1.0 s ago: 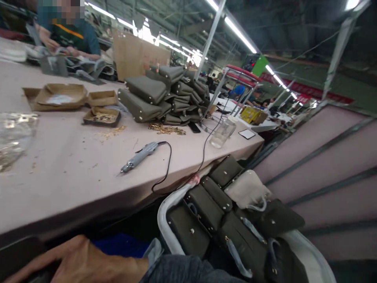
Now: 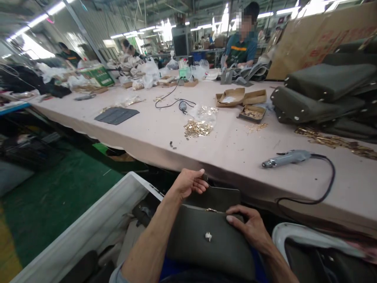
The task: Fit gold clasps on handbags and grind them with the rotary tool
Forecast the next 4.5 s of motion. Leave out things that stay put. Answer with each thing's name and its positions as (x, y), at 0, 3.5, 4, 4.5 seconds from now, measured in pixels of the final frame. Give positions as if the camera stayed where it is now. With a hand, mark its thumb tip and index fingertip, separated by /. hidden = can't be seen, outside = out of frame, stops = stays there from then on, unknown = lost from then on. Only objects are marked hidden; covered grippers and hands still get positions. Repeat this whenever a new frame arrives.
olive handbag: (207, 232) hidden hidden (224, 222)
gold clasp: hidden hidden (356, 168) (304, 185)
right hand: (228, 218)/(227, 216) outside/(349, 161) (360, 176)/(359, 178) (308, 184)/(304, 181)

